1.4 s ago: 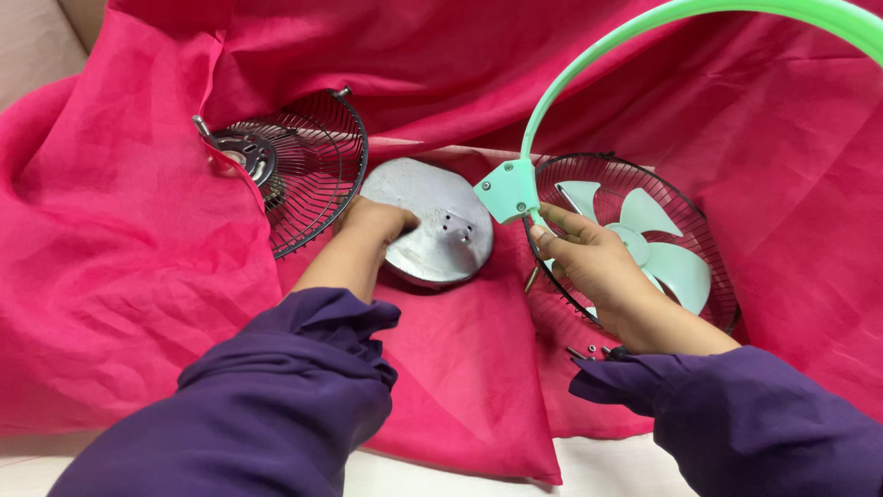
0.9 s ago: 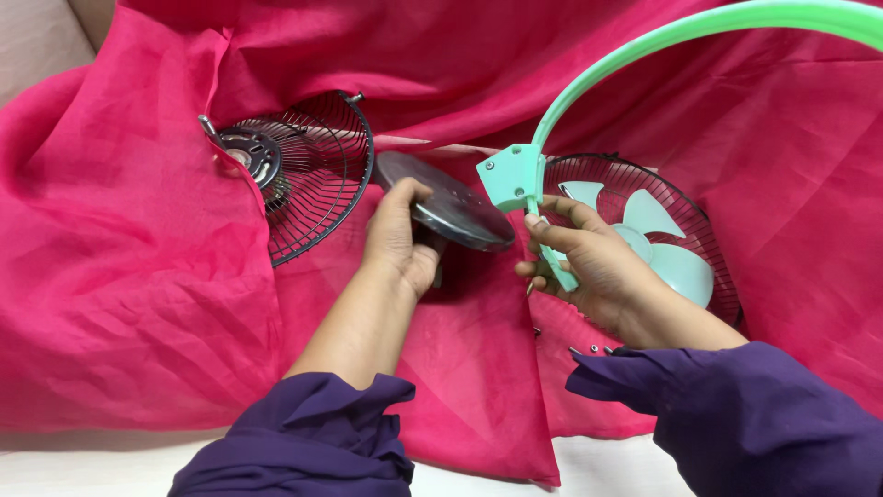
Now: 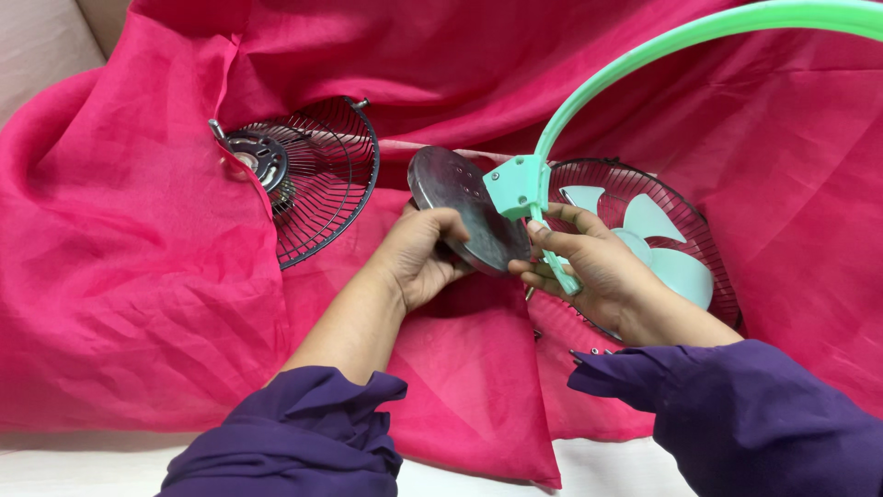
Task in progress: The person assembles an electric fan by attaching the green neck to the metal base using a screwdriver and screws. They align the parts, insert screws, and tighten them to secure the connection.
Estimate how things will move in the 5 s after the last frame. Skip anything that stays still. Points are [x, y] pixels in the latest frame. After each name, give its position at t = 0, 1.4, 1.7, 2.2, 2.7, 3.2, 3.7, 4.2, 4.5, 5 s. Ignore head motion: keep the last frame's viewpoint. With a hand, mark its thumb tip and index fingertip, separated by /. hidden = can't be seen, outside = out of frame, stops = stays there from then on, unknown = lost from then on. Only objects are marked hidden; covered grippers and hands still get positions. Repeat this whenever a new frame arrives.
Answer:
round metal fan base: [466, 211] [526, 199] [479, 204] [466, 239] [449, 225] [470, 236] [491, 256] [506, 258] [509, 281] [537, 254]
curved green fan neck: [519, 186] [560, 133] [516, 128] [481, 130] [488, 118] [551, 140] [516, 138] [472, 157] [450, 193] [467, 185]
left hand: [463, 228]/[471, 196] [519, 183]/[481, 109] [476, 186]/[393, 115] [460, 223]/[407, 172] [430, 202]/[371, 181] [443, 205]/[395, 190] [468, 219]/[422, 199] [480, 231]/[432, 185] [493, 265]/[428, 145] [529, 244]/[471, 138]
right hand: [532, 223]/[537, 213] [529, 212]/[560, 158] [484, 229]/[512, 144] [483, 258]/[483, 186] [479, 266]/[469, 231] [530, 222]/[496, 230] [526, 194]/[500, 204] [511, 142]/[476, 128] [487, 175]/[450, 160] [635, 175]/[559, 190]

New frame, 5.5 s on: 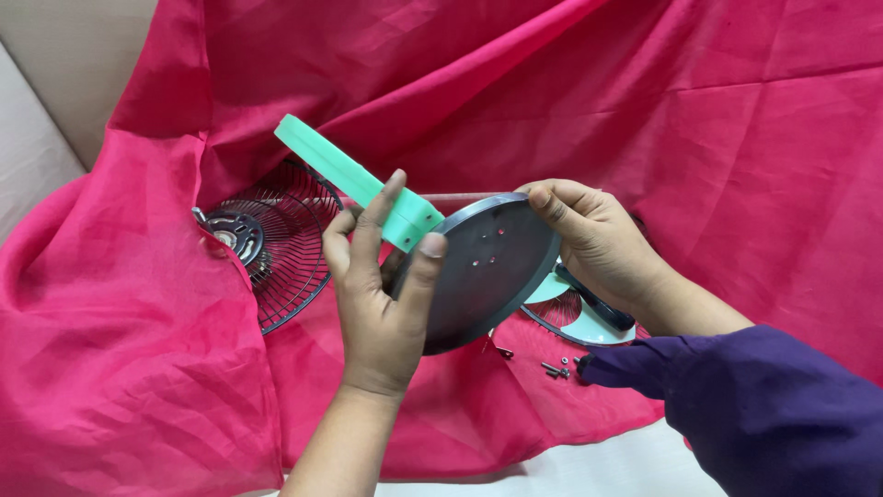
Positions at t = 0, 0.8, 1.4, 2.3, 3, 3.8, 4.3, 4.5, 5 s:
round metal fan base: [479, 271] [563, 275] [609, 264] [643, 250] [619, 247] [536, 223] [523, 222] [518, 225] [511, 212]
curved green fan neck: [408, 221] [514, 233] [571, 239] [607, 240] [588, 244] [511, 185] [494, 185] [490, 184] [469, 175]
left hand: [438, 240]/[393, 177] [511, 214]/[495, 184] [596, 217]/[554, 198] [649, 228]/[587, 196] [626, 238]/[564, 200] [499, 146]/[483, 133] [495, 152]/[431, 113] [518, 176]/[427, 113] [494, 163]/[429, 157]
right hand: [546, 188]/[516, 199] [599, 161]/[562, 179] [660, 180]/[639, 183] [726, 150]/[666, 172] [690, 169]/[628, 185] [566, 219]/[524, 193] [522, 232]/[509, 188] [511, 239]/[501, 196] [500, 233]/[493, 195]

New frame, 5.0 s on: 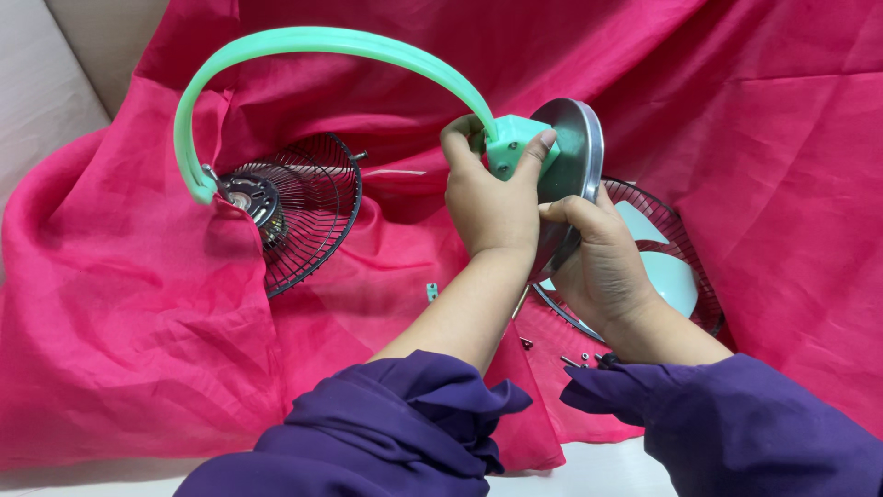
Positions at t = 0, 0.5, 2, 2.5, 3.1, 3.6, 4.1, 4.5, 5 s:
round metal fan base: [563, 186] [561, 179] [560, 179] [562, 168] [542, 158] [493, 201] [466, 210] [465, 217] [461, 217]
curved green fan neck: [520, 148] [521, 142] [534, 141] [537, 132] [501, 139] [459, 170] [430, 172] [412, 190] [414, 189]
left hand: [548, 135]/[480, 127] [513, 121]/[463, 117] [533, 138]/[536, 116] [531, 128]/[537, 106] [597, 158]/[507, 113] [469, 215]/[493, 170] [430, 208]/[442, 173] [430, 210]/[436, 179] [424, 213]/[431, 179]
right hand: [550, 207]/[544, 169] [542, 211]/[545, 158] [580, 177]/[551, 159] [575, 177]/[562, 153] [524, 222]/[532, 183] [488, 285]/[479, 236] [508, 347]/[522, 301] [515, 318]/[519, 296] [526, 335]/[525, 301]

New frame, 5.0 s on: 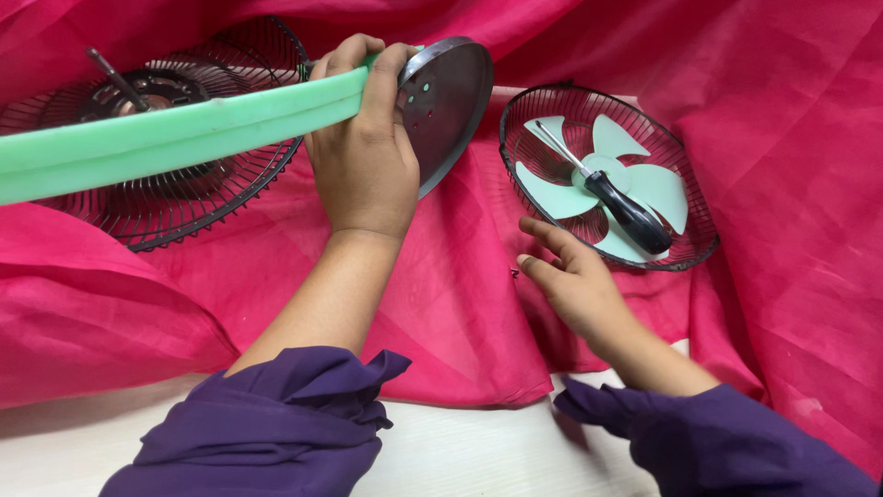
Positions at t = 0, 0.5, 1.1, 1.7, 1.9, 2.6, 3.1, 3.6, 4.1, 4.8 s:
round metal fan base: [444, 110] [450, 107] [455, 120] [464, 117] [466, 117] [469, 119] [469, 118] [473, 120] [471, 128] [529, 112]
curved green fan neck: [379, 69] [377, 69] [393, 85] [413, 88] [414, 88] [415, 88] [414, 86] [417, 85] [430, 76] [496, 88]
black-handled screwdriver: [606, 191] [595, 176] [586, 176] stops
left hand: [395, 105]/[403, 54] [403, 95]/[408, 48] [411, 116]/[423, 67] [415, 127]/[439, 75] [414, 125]/[439, 75] [415, 126]/[440, 75] [415, 123]/[439, 74] [416, 125]/[443, 76] [424, 125]/[443, 88] [535, 147]/[492, 84]
right hand: [518, 255]/[517, 216] [612, 225]/[603, 204] [576, 231]/[584, 217] [574, 220]/[580, 214] [571, 220]/[579, 210] [572, 225]/[577, 214] [572, 223]/[565, 213] [572, 221]/[570, 209] [572, 190]/[571, 172] [561, 87]/[536, 97]

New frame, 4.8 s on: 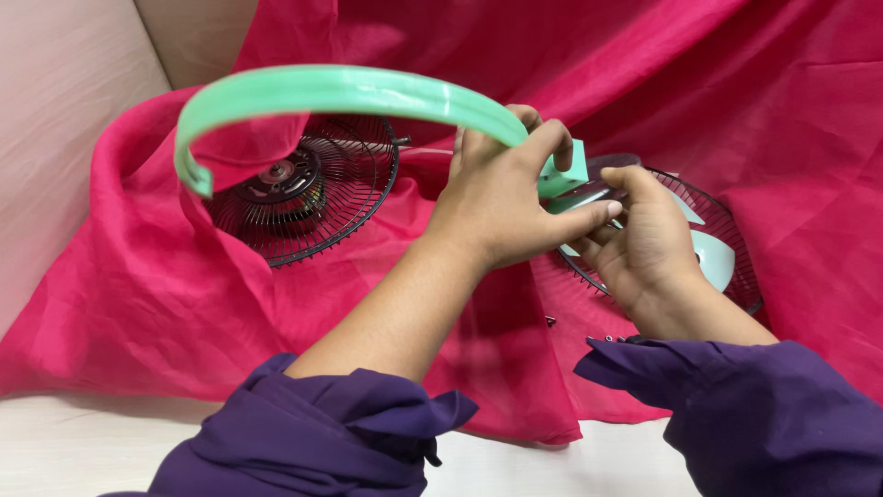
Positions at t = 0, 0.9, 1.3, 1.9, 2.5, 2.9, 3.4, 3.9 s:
round metal fan base: [586, 186] [560, 219] [569, 223] [555, 219] [564, 214] [558, 212] [574, 179] [565, 128]
curved green fan neck: [559, 167] [567, 194] [574, 184] [570, 180] [575, 187] [571, 188] [539, 153] [527, 113]
left hand: [590, 214]/[556, 164] [567, 196]/[625, 115] [595, 206]/[562, 60] [578, 191]/[579, 106] [625, 254]/[604, 145] [559, 291]/[594, 148] [532, 233]/[562, 149] [543, 165]/[540, 85]
right hand: [615, 169]/[593, 176] [638, 171]/[596, 165] [642, 183]/[598, 176] [637, 184]/[590, 176] [637, 179]/[587, 172] [631, 184]/[586, 175] [626, 165]/[584, 162] [593, 137]/[610, 121]

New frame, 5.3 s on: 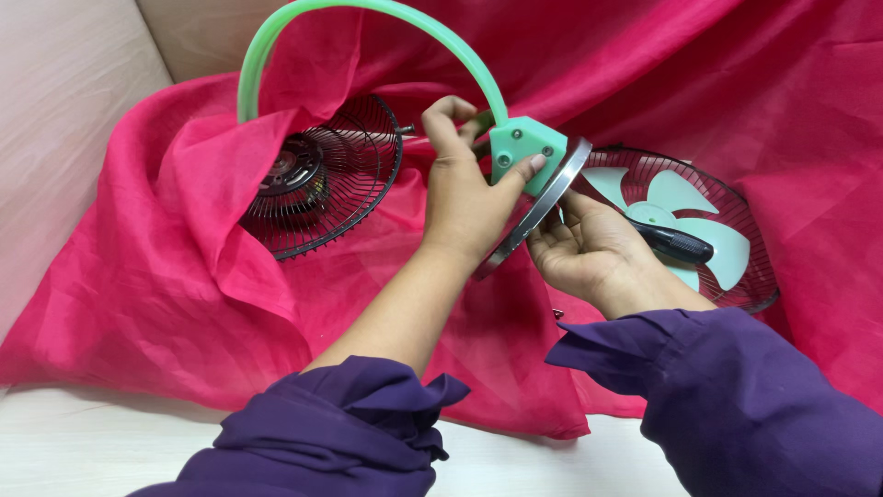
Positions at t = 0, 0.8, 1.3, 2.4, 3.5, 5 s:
round metal fan base: [537, 206] [538, 202] [539, 204] [531, 239] stops
curved green fan neck: [526, 155] [514, 169] [512, 173] [513, 212] [509, 207] [515, 205]
left hand: [536, 157]/[468, 110] [529, 163]/[477, 118] [518, 156]/[477, 116] [523, 204]/[473, 158] [513, 188]/[483, 170] [529, 195]/[480, 165]
right hand: [559, 181]/[545, 183] [573, 174]/[567, 167] [562, 177]/[561, 165] [568, 216]/[555, 216] [568, 215]/[568, 206] [565, 215]/[558, 205]

